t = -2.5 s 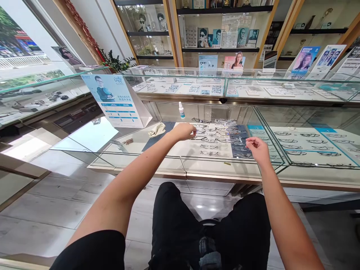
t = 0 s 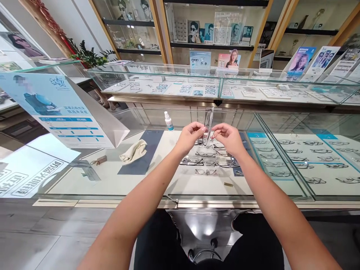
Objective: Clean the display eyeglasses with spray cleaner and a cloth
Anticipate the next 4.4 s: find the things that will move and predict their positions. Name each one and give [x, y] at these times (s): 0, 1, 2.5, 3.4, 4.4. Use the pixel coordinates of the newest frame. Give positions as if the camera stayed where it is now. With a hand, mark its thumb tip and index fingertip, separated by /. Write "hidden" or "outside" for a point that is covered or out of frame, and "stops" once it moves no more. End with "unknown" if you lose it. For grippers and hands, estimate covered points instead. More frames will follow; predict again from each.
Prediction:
thin-framed eyeglasses: [208, 127] [206, 125] [203, 121] [206, 126] [216, 132]
left hand: [208, 128]/[203, 130] [205, 124]/[199, 127] [203, 124]/[201, 126] [209, 128]/[205, 130] [187, 122]/[188, 117]
right hand: [212, 135]/[213, 131] [215, 131]/[219, 134] [210, 136]/[210, 118] [208, 137]/[208, 128] [214, 134]/[211, 135]

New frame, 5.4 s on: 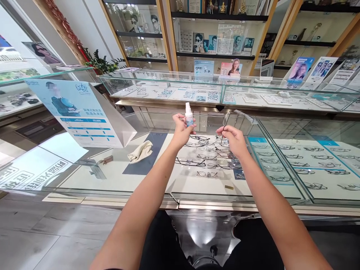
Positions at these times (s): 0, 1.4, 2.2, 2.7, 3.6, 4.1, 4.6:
thin-framed eyeglasses: [224, 129] [218, 129] [223, 129] [223, 129] [222, 130] [227, 127] [230, 123]
small white spray bottle: [189, 116] [204, 131] [174, 124] [172, 126] [175, 128] stops
cream cleaning cloth: [141, 151] [141, 151] [141, 151] [141, 151] [138, 155] [189, 134] [217, 141]
left hand: [195, 127]/[185, 118] [208, 127]/[206, 135] [180, 124]/[178, 124] [179, 122]/[171, 120] [138, 138]/[137, 141] [186, 120]/[186, 124] [217, 133]/[218, 134]
right hand: [222, 132]/[218, 134] [216, 135]/[212, 135] [221, 132]/[216, 131] [221, 131]/[217, 131] [221, 132]/[217, 131] [228, 128]/[223, 126] [228, 126]/[223, 125]

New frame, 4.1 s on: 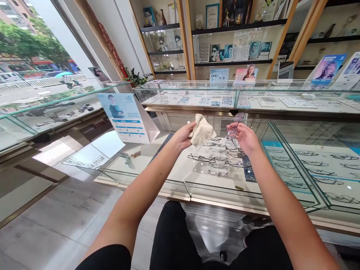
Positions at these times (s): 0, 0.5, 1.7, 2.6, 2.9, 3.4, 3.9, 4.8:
thin-framed eyeglasses: [236, 126] [238, 123] [231, 123] [228, 126] stops
cream cleaning cloth: [201, 131] [225, 138] [225, 134] [221, 139] [221, 141] [226, 138] stops
left hand: [200, 121]/[199, 123] [226, 132]/[228, 134] [229, 134]/[229, 139] [228, 130]/[225, 138] [225, 128]/[222, 139] [231, 136]/[229, 141] [225, 131]/[227, 136] [230, 133]/[228, 138]
right hand: [236, 127]/[232, 125] [236, 126]/[232, 124] [229, 129]/[226, 129] [226, 130]/[217, 130] [225, 132]/[217, 129] [228, 128]/[224, 131] [225, 130]/[220, 133] [226, 129]/[227, 134]

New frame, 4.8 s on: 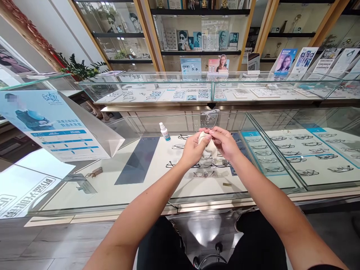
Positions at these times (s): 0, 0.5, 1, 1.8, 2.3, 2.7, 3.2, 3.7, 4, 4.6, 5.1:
thin-framed eyeglasses: [210, 127] [214, 124] [214, 125] [205, 133] [205, 133] [205, 133] [204, 133] [202, 134] [202, 134] [205, 134] [201, 137]
cream cleaning cloth: [208, 143] [211, 143] [198, 136] [199, 138] [200, 137] [200, 136] [199, 135] [197, 137] [195, 136] [199, 141] [197, 137]
left hand: [214, 135]/[211, 139] [207, 130]/[209, 139] [192, 118]/[198, 126] [202, 126]/[206, 129] [208, 133]/[206, 129] [208, 132]/[207, 131] [208, 133]/[208, 129] [207, 131]/[205, 131] [204, 128]/[204, 132] [200, 127]/[206, 129] [205, 129]/[201, 134]
right hand: [209, 131]/[209, 136] [214, 126]/[215, 130] [214, 129]/[214, 134] [206, 136]/[208, 139] [206, 137]/[208, 140] [204, 137]/[207, 140] [203, 138]/[207, 142] [200, 142]/[202, 143] [199, 142]/[202, 144] [204, 137]/[206, 140] [200, 142]/[201, 145]

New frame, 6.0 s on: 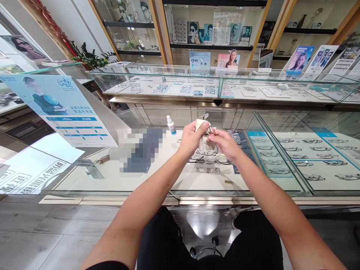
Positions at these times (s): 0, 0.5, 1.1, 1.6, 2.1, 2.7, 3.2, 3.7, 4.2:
thin-framed eyeglasses: [209, 132] [219, 119] [216, 118] [212, 124] [212, 125] [211, 117] [211, 117] [210, 116] [209, 103]
cream cleaning cloth: [203, 130] [193, 127] [192, 125] [198, 130] [193, 127] [186, 124] [186, 124] [187, 125] [180, 113]
left hand: [211, 122]/[209, 129] [188, 105]/[192, 111] [204, 122]/[202, 111] [217, 134]/[209, 111] [216, 132]/[209, 115] [205, 122]/[192, 106] [206, 121]/[194, 108] [205, 121]/[193, 108] [202, 108]/[187, 94]
right hand: [206, 137]/[209, 141] [221, 124]/[223, 128] [222, 125]/[222, 130] [221, 129]/[220, 135] [220, 128]/[219, 135] [231, 126]/[231, 110] [231, 120]/[224, 112] [233, 119]/[230, 116] [223, 113]/[231, 95]

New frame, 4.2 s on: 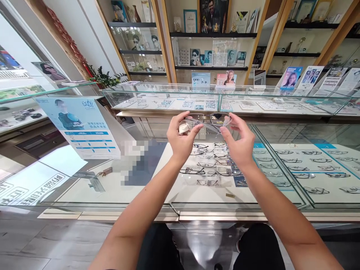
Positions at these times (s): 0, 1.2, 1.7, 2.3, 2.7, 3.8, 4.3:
thin-framed eyeglasses: [208, 119] [212, 82] [214, 84] [215, 82] [214, 80] [212, 78] [211, 78]
cream cleaning cloth: [183, 128] [175, 92] [183, 95] [183, 96] [182, 96] [181, 99] [179, 98]
left hand: [202, 124]/[190, 112] [205, 94]/[187, 71] [208, 94]/[191, 74] [207, 95]/[186, 73] [207, 94]/[183, 74] [205, 93]/[179, 73] [202, 93]/[178, 71]
right hand: [221, 127]/[227, 112] [226, 96]/[231, 81] [230, 97]/[235, 82] [229, 95]/[236, 81] [229, 96]/[236, 78] [230, 95]/[233, 68] [229, 93]/[233, 69]

